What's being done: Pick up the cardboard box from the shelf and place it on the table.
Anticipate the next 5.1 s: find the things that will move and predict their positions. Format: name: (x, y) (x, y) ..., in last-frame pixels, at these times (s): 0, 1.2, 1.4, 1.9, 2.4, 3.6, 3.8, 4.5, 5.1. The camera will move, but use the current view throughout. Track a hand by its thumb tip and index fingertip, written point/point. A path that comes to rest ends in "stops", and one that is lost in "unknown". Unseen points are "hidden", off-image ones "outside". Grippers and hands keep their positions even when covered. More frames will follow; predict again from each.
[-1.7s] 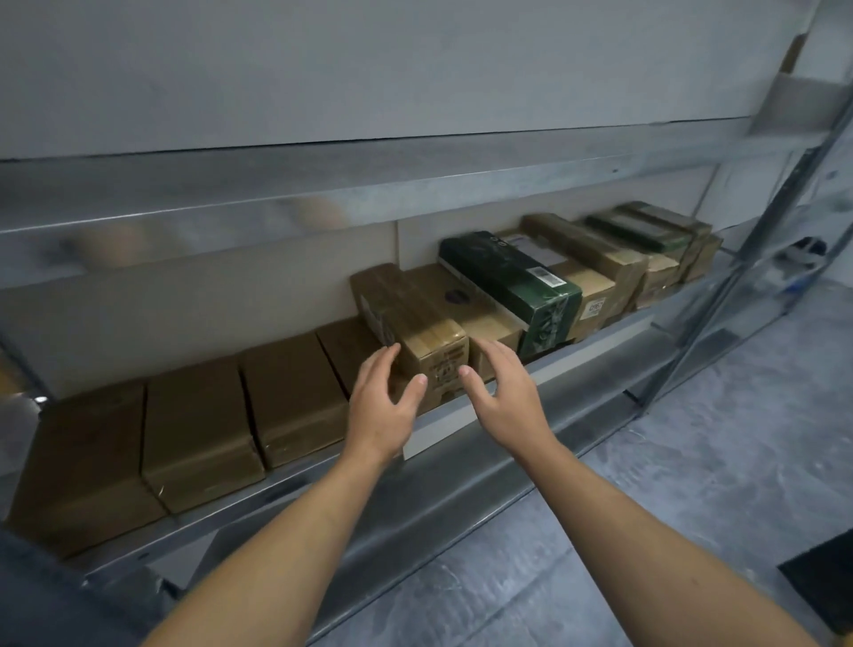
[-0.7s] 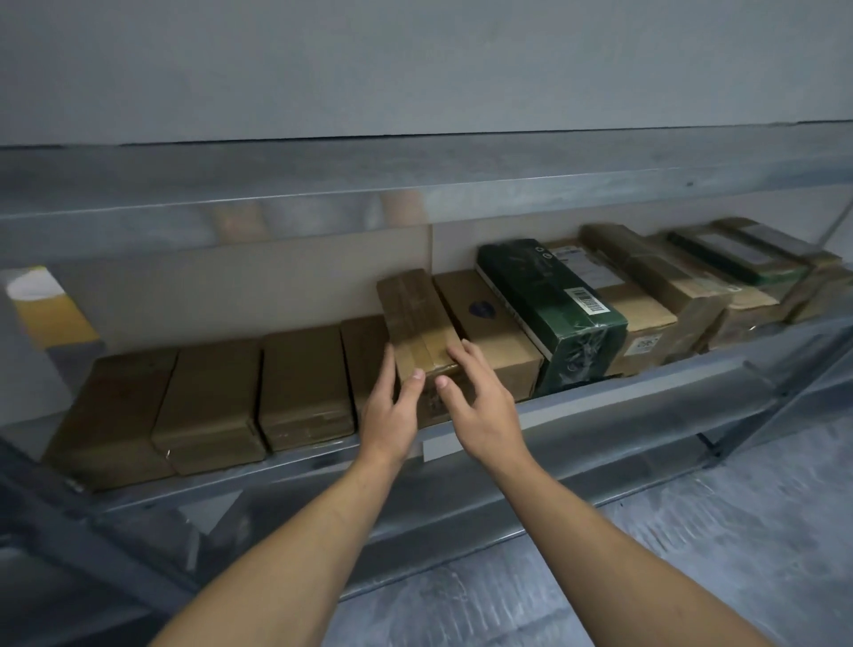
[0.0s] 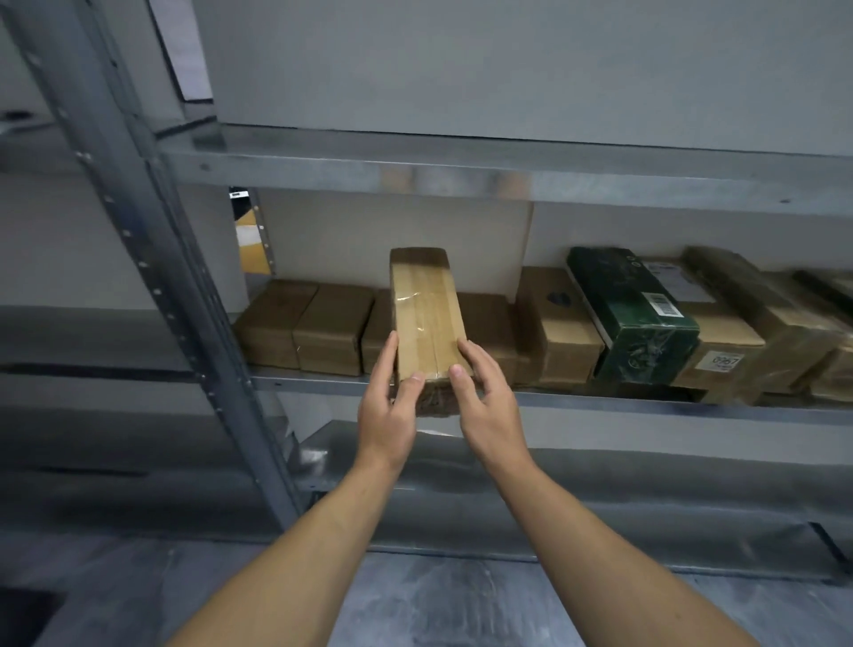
narrow taped brown cardboard box: (428, 324) outside outside outside outside outside outside outside outside
left hand: (420, 370)/(399, 330) outside outside outside outside outside outside outside outside
right hand: (453, 366)/(457, 337) outside outside outside outside outside outside outside outside

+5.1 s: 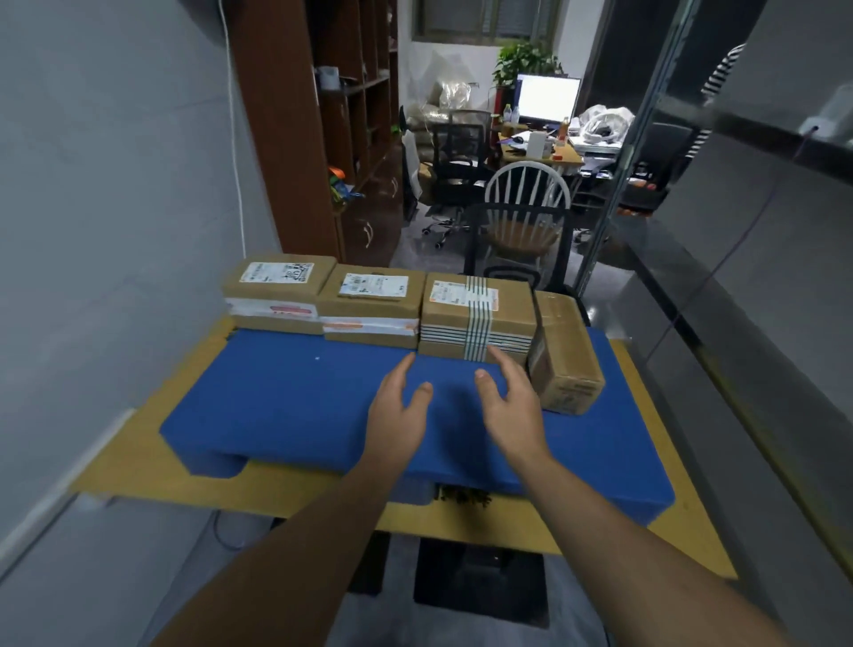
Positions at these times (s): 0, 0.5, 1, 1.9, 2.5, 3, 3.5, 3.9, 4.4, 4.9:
left hand: (425, 381)/(410, 351) (311, 376)/(294, 349) (232, 326)/(214, 306) (243, 296)/(238, 278) (249, 295)/(244, 277) (232, 293)/(223, 270) (260, 315)/(256, 286) (375, 420)/(376, 369) outside unknown
right hand: (480, 368)/(488, 342) (365, 364)/(374, 337) (302, 313)/(308, 292) (290, 291)/(308, 278) (296, 290)/(316, 280) (295, 297)/(314, 286) (316, 329)/(343, 314) (434, 477)/(481, 450) unknown

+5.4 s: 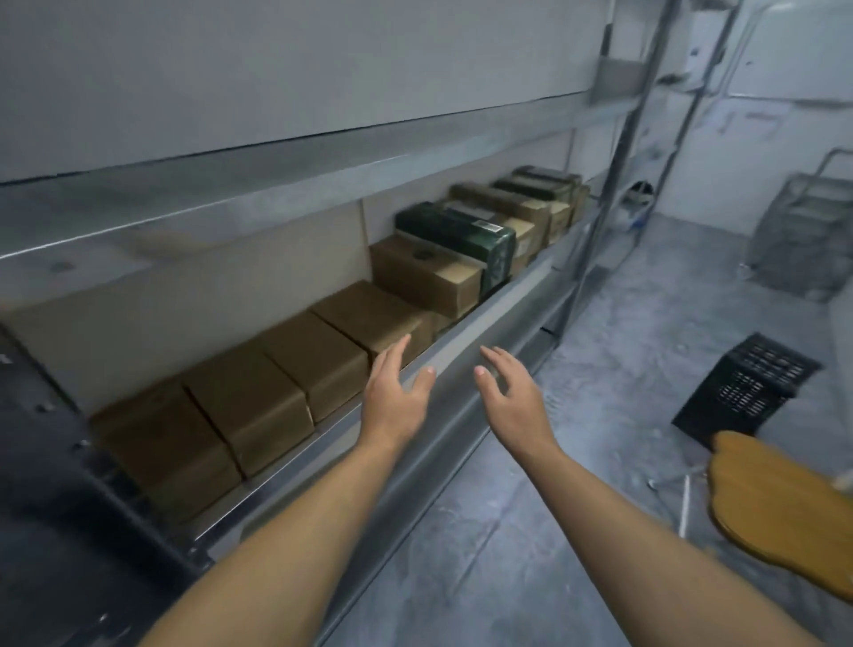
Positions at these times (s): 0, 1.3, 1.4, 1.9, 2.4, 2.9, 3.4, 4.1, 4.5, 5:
cardboard box with blue logo: (426, 273) (426, 273) (428, 269) (426, 269) (430, 272) (414, 291) (289, 480) hidden hidden hidden
left hand: (429, 365)/(408, 333) (450, 276)/(422, 273) (447, 276)/(420, 274) (442, 277)/(417, 275) (451, 277)/(421, 275) (458, 312)/(422, 299) (395, 506)/(326, 527) unknown
right hand: (478, 367)/(480, 347) (476, 282)/(482, 266) (474, 280)/(482, 265) (469, 280)/(482, 264) (471, 278)/(469, 270) (473, 300)/(459, 279) (399, 464)/(355, 432) unknown

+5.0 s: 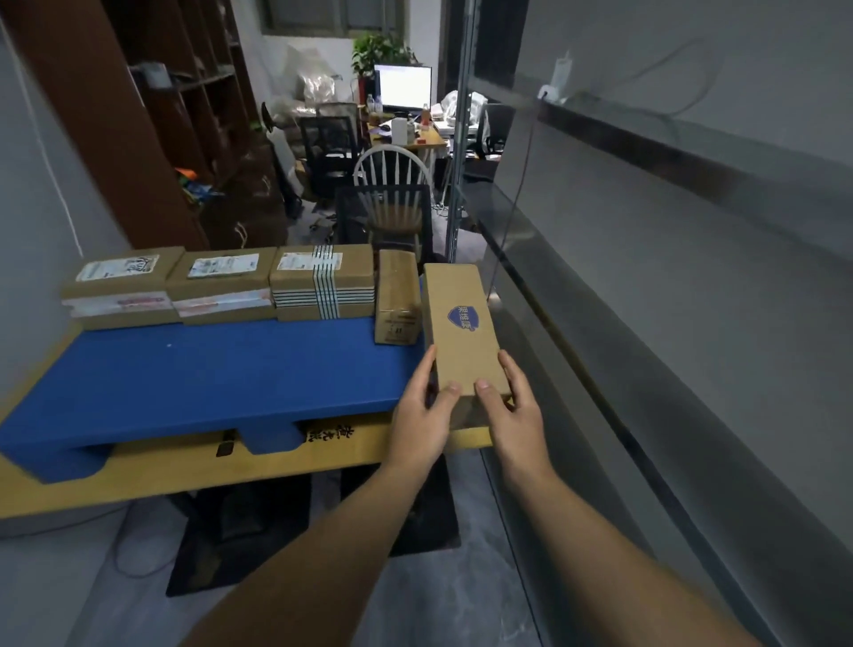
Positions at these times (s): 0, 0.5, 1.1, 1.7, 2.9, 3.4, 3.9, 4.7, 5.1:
cardboard box with blue logo: (464, 337) (458, 286) (446, 286) (438, 289) stops
left hand: (458, 384)/(436, 342) (452, 309)/(440, 285) (396, 284)/(385, 268) (391, 298)/(371, 289) (416, 317)/(400, 299) (472, 366)/(461, 340) outside/(658, 606) unknown
right hand: (479, 379)/(501, 349) (474, 312)/(488, 292) (458, 299)/(471, 285) (448, 301)/(459, 287) (457, 322)/(459, 302) (514, 387)/(522, 365) outside unknown

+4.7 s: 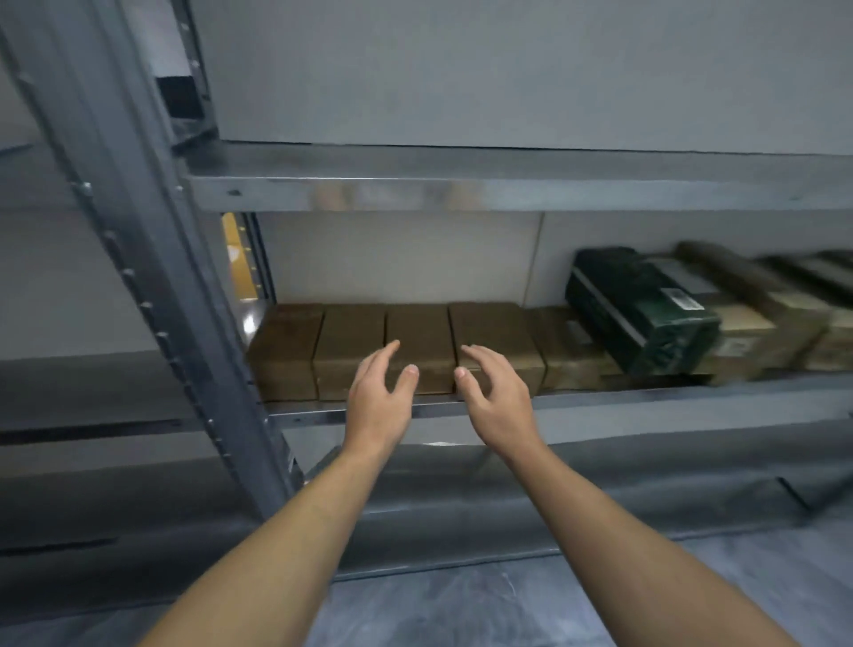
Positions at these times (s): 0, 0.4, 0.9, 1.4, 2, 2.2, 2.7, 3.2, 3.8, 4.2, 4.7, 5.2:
dark green box with barcode: (642, 311) (642, 311) (642, 311) (644, 298) (629, 318) (601, 333) (386, 450) outside hidden outside outside outside
left hand: (410, 364)/(398, 338) (559, 358)/(546, 331) (649, 322)/(627, 295) (669, 309)/(643, 286) (669, 352)/(629, 321) (671, 377)/(609, 348) (471, 537)/(379, 525) unknown
right hand: (459, 370)/(460, 349) (617, 375)/(618, 356) (708, 323)/(719, 308) (700, 319)/(706, 306) (717, 341)/(708, 312) (687, 356)/(664, 322) (503, 474)/(461, 406) outside unknown

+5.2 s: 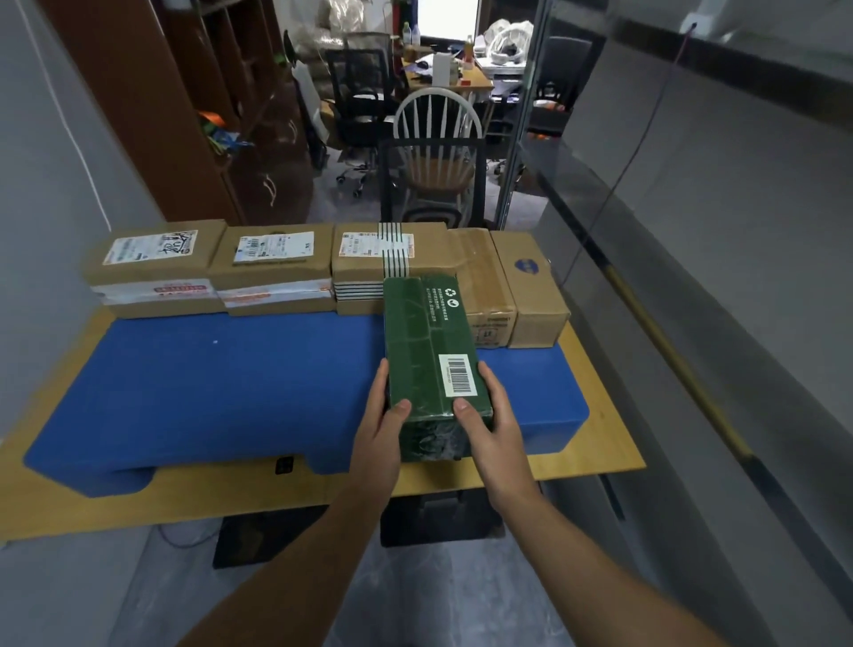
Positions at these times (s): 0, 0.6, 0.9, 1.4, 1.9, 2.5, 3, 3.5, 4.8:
left hand: (403, 400)/(386, 359) (404, 383)/(389, 346) (402, 377)/(386, 343) (400, 405)/(375, 367) (449, 498)/(424, 444) outside unknown
right hand: (455, 399)/(478, 359) (455, 380)/(475, 347) (456, 375)/(476, 342) (492, 405)/(505, 368) (540, 499)/(547, 449) outside unknown

